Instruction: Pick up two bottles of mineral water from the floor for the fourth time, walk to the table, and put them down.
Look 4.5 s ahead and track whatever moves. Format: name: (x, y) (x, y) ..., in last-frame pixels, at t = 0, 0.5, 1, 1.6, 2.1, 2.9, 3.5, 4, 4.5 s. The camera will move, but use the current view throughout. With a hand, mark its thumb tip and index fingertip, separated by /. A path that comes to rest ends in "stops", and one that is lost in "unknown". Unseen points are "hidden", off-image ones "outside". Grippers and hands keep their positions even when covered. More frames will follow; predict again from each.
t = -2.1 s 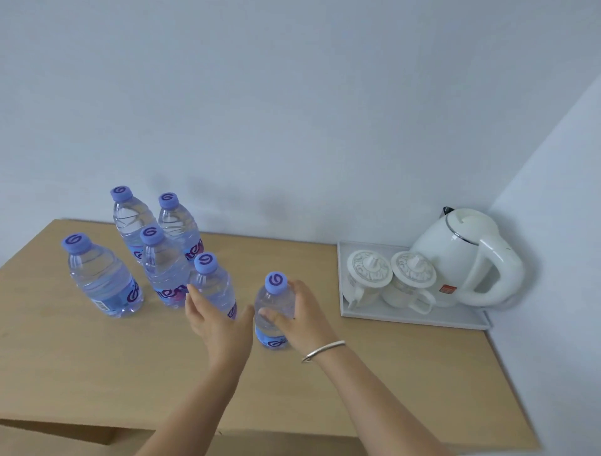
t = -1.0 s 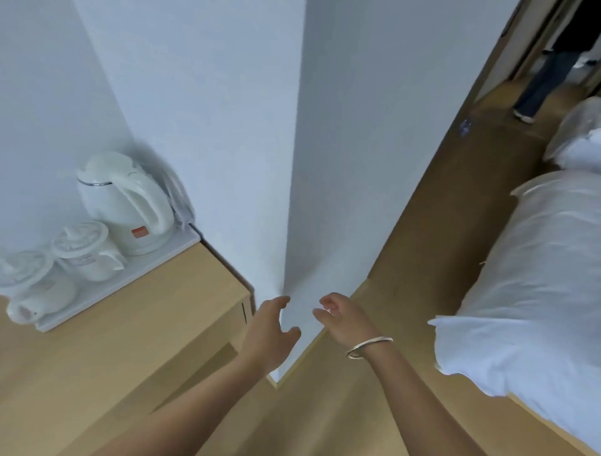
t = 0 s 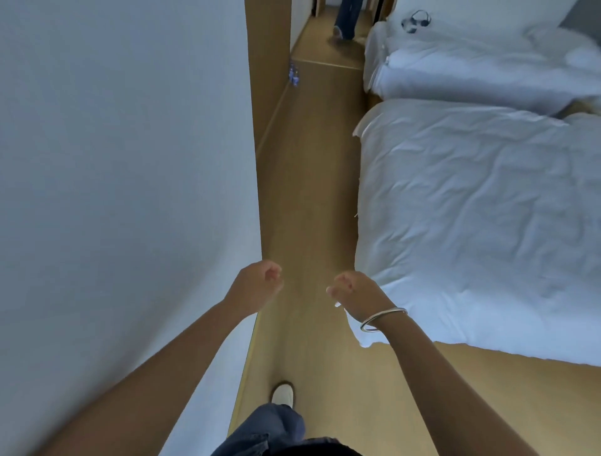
left hand: (278, 277)/(280, 269) (281, 261)/(280, 251) (315, 195)/(314, 191) (332, 135)/(328, 135) (309, 91)/(307, 92) (314, 55)/(311, 57) (320, 44)/(318, 46) (313, 28)/(312, 30) (320, 21)/(319, 23)
right hand: (330, 285)/(337, 291) (299, 245)/(303, 245) (334, 193)/(336, 198) (346, 140)/(347, 144) (329, 98)/(330, 102) (331, 61)/(332, 64) (338, 48)/(339, 52) (329, 31)/(331, 35) (333, 22)/(334, 27)

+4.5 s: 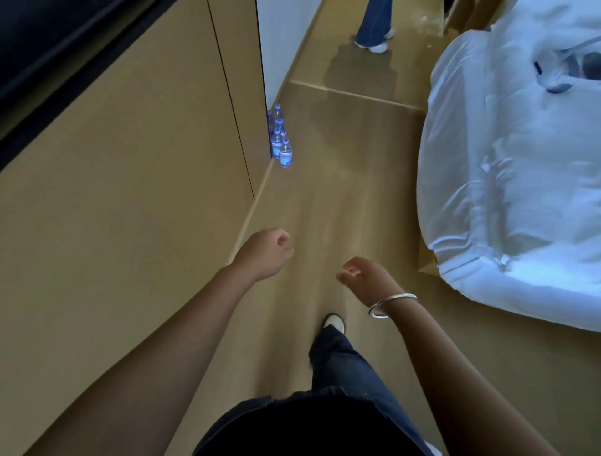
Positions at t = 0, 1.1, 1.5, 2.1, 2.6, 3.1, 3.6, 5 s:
water bottle with blue cap: (285, 155) (285, 155) (285, 155) (285, 155) (285, 155) (286, 157) (290, 157) (316, 80)
water bottle with blue cap: (277, 144) (277, 144) (277, 144) (277, 144) (277, 144) (278, 144) (287, 140) (306, 39)
left hand: (290, 247)/(288, 237) (313, 65)/(308, 67) (309, 54)/(304, 56) (308, 69)/(295, 75) (296, 136)/(282, 140) (292, 145)/(281, 151) (294, 145)/(282, 149) (311, 45)/(304, 53)
right hand: (338, 271)/(343, 264) (352, 64)/(354, 69) (343, 44)/(344, 49) (325, 43)/(324, 48) (299, 112)/(298, 113) (280, 143)/(276, 139) (284, 137)/(281, 134) (306, 26)/(295, 21)

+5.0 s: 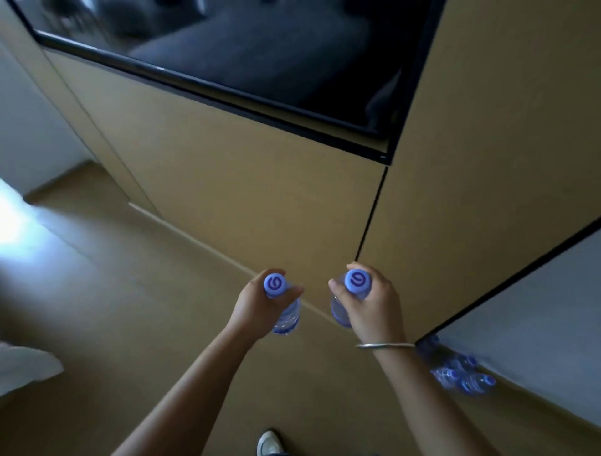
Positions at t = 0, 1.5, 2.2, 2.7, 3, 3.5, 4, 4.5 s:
water bottle with blue cap: (284, 306) (21, 176) outside outside outside outside outside outside
water bottle with blue cap: (348, 299) (69, 137) outside outside outside outside outside outside
left hand: (301, 286)/(289, 274) (18, 150)/(13, 158) outside outside outside outside outside outside
right hand: (330, 281)/(345, 269) (36, 126)/(48, 122) outside outside outside outside outside outside

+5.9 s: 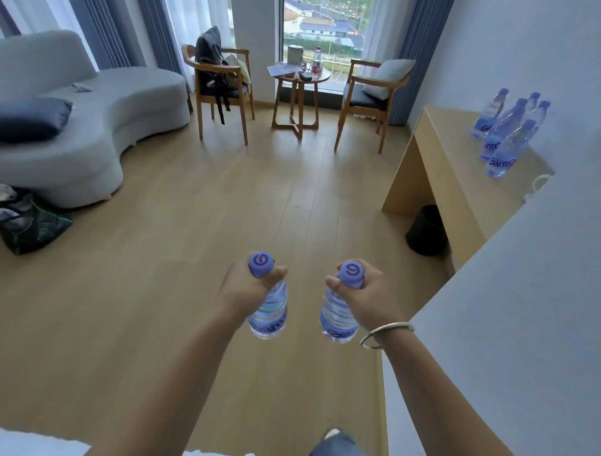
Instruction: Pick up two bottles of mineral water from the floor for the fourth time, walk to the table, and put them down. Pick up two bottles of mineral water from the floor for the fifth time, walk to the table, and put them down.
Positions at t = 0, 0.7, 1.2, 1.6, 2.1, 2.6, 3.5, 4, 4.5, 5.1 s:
water bottle with blue cap: (268, 300) (364, 163) (397, 123) (423, 100) (463, 99) (473, 106) (469, 108) hidden hidden hidden
water bottle with blue cap: (342, 306) (397, 195) (429, 160) (448, 147) (475, 143) (477, 148) (479, 152) (479, 152) hidden hidden
left hand: (284, 267)/(272, 274) (374, 150)/(368, 150) (410, 114)/(404, 115) (437, 94)/(433, 94) (477, 97)/(474, 95) (488, 104)/(484, 105) (463, 128)/(466, 132) (444, 157)/(457, 169) (394, 203)/(411, 223) (402, 324)/(417, 346)
right hand: (328, 273)/(340, 276) (401, 151)/(408, 155) (433, 112)/(438, 120) (457, 97)/(461, 105) (484, 98)/(489, 103) (488, 102)/(491, 108) (473, 129)/(480, 137) (442, 165)/(443, 176) (383, 212)/(379, 224) (367, 328)/(358, 340)

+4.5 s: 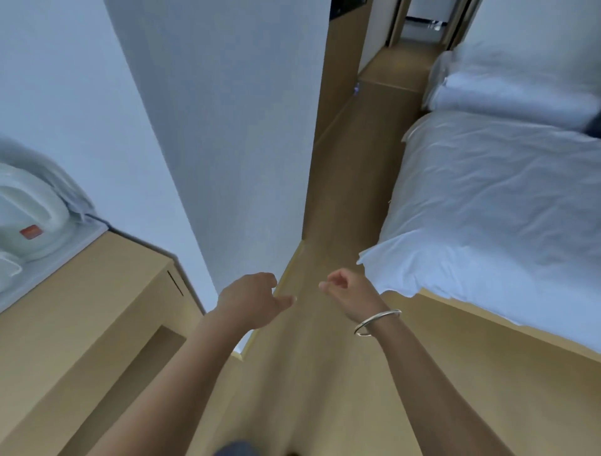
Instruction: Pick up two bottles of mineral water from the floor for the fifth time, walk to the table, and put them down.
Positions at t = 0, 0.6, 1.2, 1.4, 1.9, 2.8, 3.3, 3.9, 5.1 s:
left hand: (296, 290)/(277, 276) (346, 196)/(333, 196) (359, 147)/(349, 152) (368, 133)/(358, 137) (384, 98)/(374, 102) (379, 67)/(371, 70) (398, 51)/(391, 54) (398, 38)/(392, 41) (402, 29)/(397, 32)
right hand: (319, 280)/(323, 277) (372, 197)/(375, 201) (378, 149)/(379, 155) (385, 137)/(386, 142) (396, 104)/(397, 109) (392, 69)/(392, 72) (413, 55)/(411, 59) (409, 42)/(407, 45) (409, 31)/(408, 34)

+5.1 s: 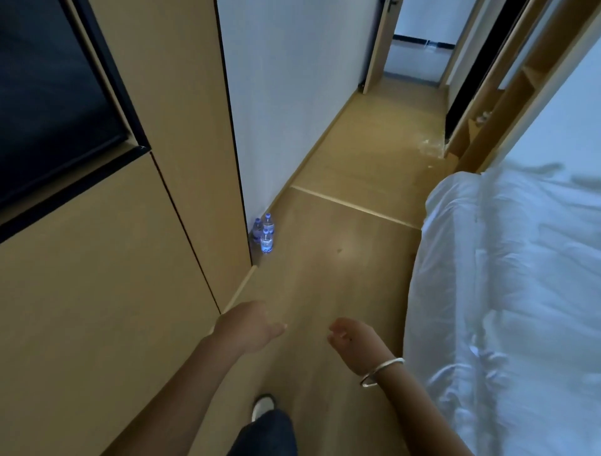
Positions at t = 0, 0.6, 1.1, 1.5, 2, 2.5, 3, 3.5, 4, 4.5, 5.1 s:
water bottle with blue cap: (267, 242) (267, 242) (267, 242) (267, 242) (267, 242) (267, 242) (266, 241) (275, 239) (277, 216) (285, 193) (316, 232)
water bottle with blue cap: (269, 225) (269, 225) (269, 225) (269, 225) (269, 225) (269, 225) (268, 223) (269, 221) (276, 200) (278, 164) (283, 192)
left hand: (286, 323)/(267, 320) (302, 205)/(292, 205) (312, 183)/(301, 189) (305, 173)/(297, 181) (288, 188)/(281, 196) (279, 229)/(265, 237) (273, 231)/(261, 238) (277, 231)/(267, 234) (276, 208)/(271, 211) (279, 179)/(276, 187) (302, 212)/(308, 222)
right hand: (327, 330)/(327, 327) (327, 202)/(328, 205) (336, 168)/(336, 172) (320, 156)/(320, 161) (295, 177)/(296, 182) (287, 213)/(282, 211) (268, 226)/(266, 221) (265, 222)/(267, 221) (276, 202)/(268, 201) (280, 163)/(269, 170) (285, 195)/(272, 200)

